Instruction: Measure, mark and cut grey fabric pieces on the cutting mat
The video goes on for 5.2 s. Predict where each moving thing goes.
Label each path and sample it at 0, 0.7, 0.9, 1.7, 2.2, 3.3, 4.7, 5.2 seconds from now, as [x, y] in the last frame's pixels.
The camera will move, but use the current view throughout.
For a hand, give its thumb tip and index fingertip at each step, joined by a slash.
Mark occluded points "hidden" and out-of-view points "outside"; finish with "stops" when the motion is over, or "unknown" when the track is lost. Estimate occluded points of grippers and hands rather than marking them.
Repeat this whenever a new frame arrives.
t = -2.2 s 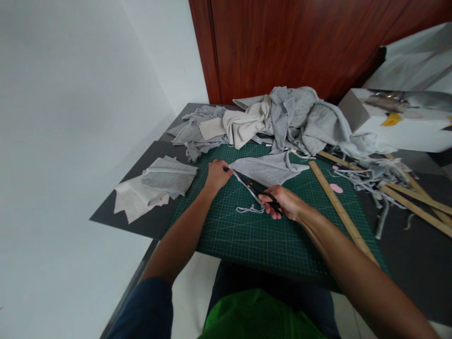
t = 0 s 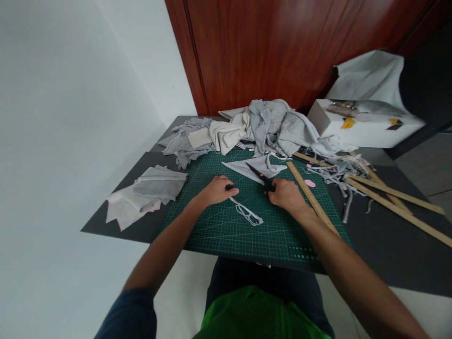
black scissors: [264, 180] [276, 183] [283, 179] [283, 179] [274, 176] [285, 173] stops
light grey fabric panel: [254, 169] [254, 169] [254, 169] [253, 167] [247, 172] [247, 182] stops
thin grey fabric strip: [246, 213] [252, 210] [258, 190] hidden hidden hidden hidden hidden
left hand: [235, 192]/[235, 189] [243, 201]/[245, 206] [250, 188]/[255, 190] [246, 178]/[251, 175] [253, 183]/[248, 184] [236, 179]/[237, 175] [229, 174]/[229, 166] [217, 173]/[222, 165]
right hand: [267, 193]/[270, 190] [273, 194]/[272, 188] [263, 191]/[261, 183] [290, 173]/[287, 168] [270, 188]/[273, 183] [264, 188]/[259, 181] [272, 195]/[264, 180] [280, 191]/[270, 180]

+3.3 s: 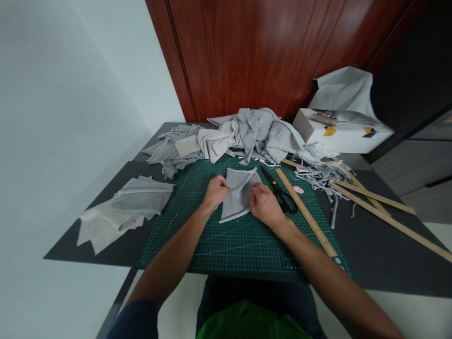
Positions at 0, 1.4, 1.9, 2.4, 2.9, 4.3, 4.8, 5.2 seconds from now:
light grey fabric panel: [238, 192] [239, 190] [241, 192] [238, 189] [224, 181] [227, 183] [231, 183] [230, 209]
left hand: [226, 189]/[228, 185] [219, 184]/[220, 175] [207, 183]/[212, 174] [248, 207]/[250, 209] [238, 196]/[243, 196] [230, 201]/[242, 196] [235, 199]/[239, 197] [226, 191]/[228, 196]
right hand: [255, 197]/[250, 190] [263, 204]/[255, 189] [271, 200]/[261, 188] [260, 198]/[252, 199] [243, 202]/[237, 197] [257, 195]/[250, 193] [252, 196]/[256, 198] [262, 192]/[256, 191]

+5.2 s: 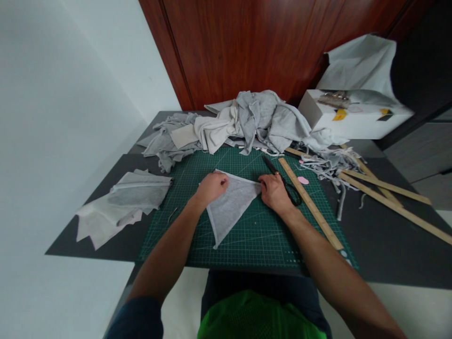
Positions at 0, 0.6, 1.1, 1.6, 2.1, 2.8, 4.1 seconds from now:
light grey fabric panel: [230, 202] [230, 200] [241, 195] [244, 199] [248, 193] [243, 188] [241, 193]
left hand: [225, 183]/[228, 188] [211, 180]/[207, 182] [218, 169]/[221, 173] [233, 172]/[231, 171] [237, 191]/[241, 183] [232, 183]/[232, 168] [232, 178]/[228, 166]
right hand: [263, 183]/[257, 182] [245, 199]/[244, 199] [261, 192]/[261, 196] [234, 183]/[239, 185] [253, 173]/[253, 178] [257, 171]/[257, 178] [249, 179]/[253, 178]

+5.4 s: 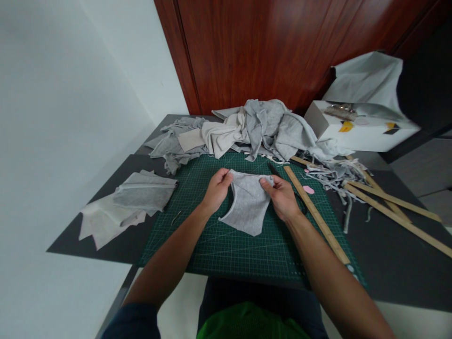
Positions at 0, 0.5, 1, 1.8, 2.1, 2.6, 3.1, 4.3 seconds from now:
light grey fabric panel: [247, 202] [246, 202] [245, 202] [247, 202] [248, 202] [249, 200] [247, 201] [250, 226]
right hand: [259, 180]/[261, 185] [260, 179]/[260, 186] [257, 183]/[259, 184] [261, 180]/[261, 185] [262, 180]/[269, 189] [268, 175]/[266, 182] [266, 180]/[265, 183] [254, 183]/[254, 193]

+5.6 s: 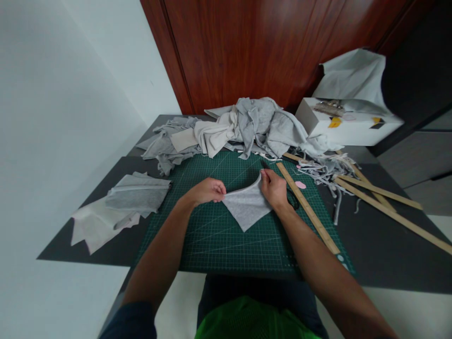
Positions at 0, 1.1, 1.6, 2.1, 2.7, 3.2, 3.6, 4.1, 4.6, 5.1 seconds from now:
light grey fabric panel: [246, 204] [243, 211] [236, 193] [243, 189] [239, 187] [211, 187] [166, 189] [155, 193] [144, 189] [144, 189]
left hand: [226, 200]/[224, 197] [250, 207]/[247, 200] [236, 174]/[233, 174] [226, 175]/[223, 168] [226, 182]/[227, 180] [195, 191]/[189, 177] [145, 196]/[150, 190] [139, 195]/[143, 189] [178, 181]/[181, 172] [230, 172]/[233, 167]
right hand: [262, 171]/[258, 175] [247, 184]/[241, 185] [252, 174]/[248, 183] [256, 174]/[259, 167] [253, 179]/[254, 180] [215, 181]/[221, 179] [172, 194]/[173, 176] [158, 202]/[156, 196] [197, 191]/[195, 181] [253, 183]/[251, 175]

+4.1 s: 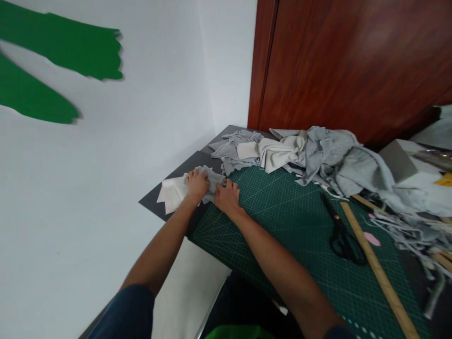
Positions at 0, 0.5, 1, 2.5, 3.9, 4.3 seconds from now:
crumpled grey fabric scrap: [316, 155] [316, 155] [316, 155] [302, 197] [297, 207] [295, 196]
left hand: [205, 180]/[208, 176] [237, 180]/[240, 173] [285, 188]/[289, 185] [296, 207]/[296, 205] [279, 190]/[282, 183] [282, 190]/[285, 188]
right hand: [218, 191]/[216, 186] [251, 195]/[250, 185] [309, 208]/[307, 199] [310, 209]/[304, 197] [318, 211]/[311, 202] [311, 217]/[298, 195]

